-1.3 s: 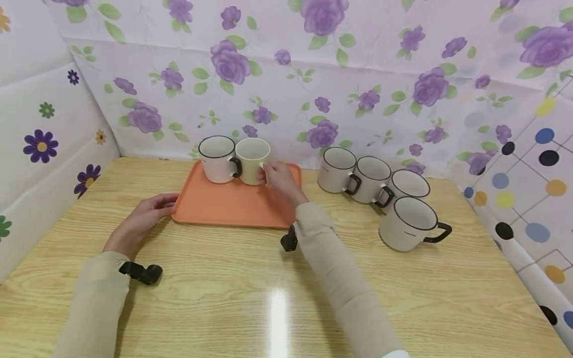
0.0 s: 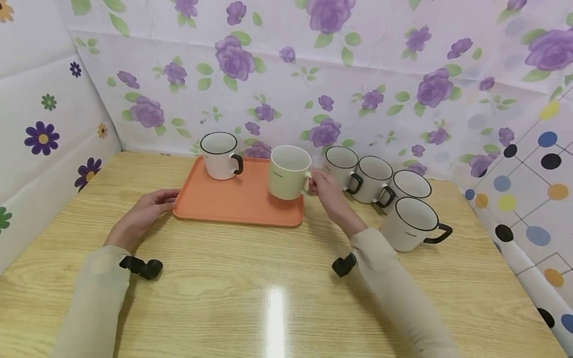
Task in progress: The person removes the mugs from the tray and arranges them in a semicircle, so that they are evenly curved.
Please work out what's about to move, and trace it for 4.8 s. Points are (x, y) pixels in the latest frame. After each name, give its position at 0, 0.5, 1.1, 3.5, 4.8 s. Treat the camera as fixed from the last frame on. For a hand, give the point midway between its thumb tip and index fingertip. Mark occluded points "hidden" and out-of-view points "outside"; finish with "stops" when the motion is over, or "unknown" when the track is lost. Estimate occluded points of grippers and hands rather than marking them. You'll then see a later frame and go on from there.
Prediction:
pale green mug: (290, 172) (316, 191) (347, 220) hidden (406, 260)
right hand: (308, 178) (337, 196) (370, 226) unknown

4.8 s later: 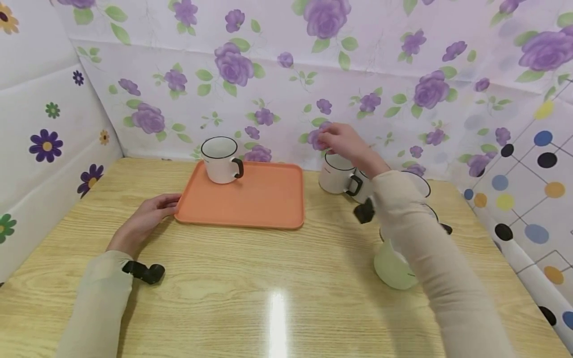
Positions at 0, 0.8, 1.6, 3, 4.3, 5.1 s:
white mug with black rim and handle: (221, 160) (221, 160) (232, 168) (261, 192) (338, 247) (356, 256)
right hand: (314, 139) (243, 162) (240, 174) (288, 193) (366, 258) (374, 271)

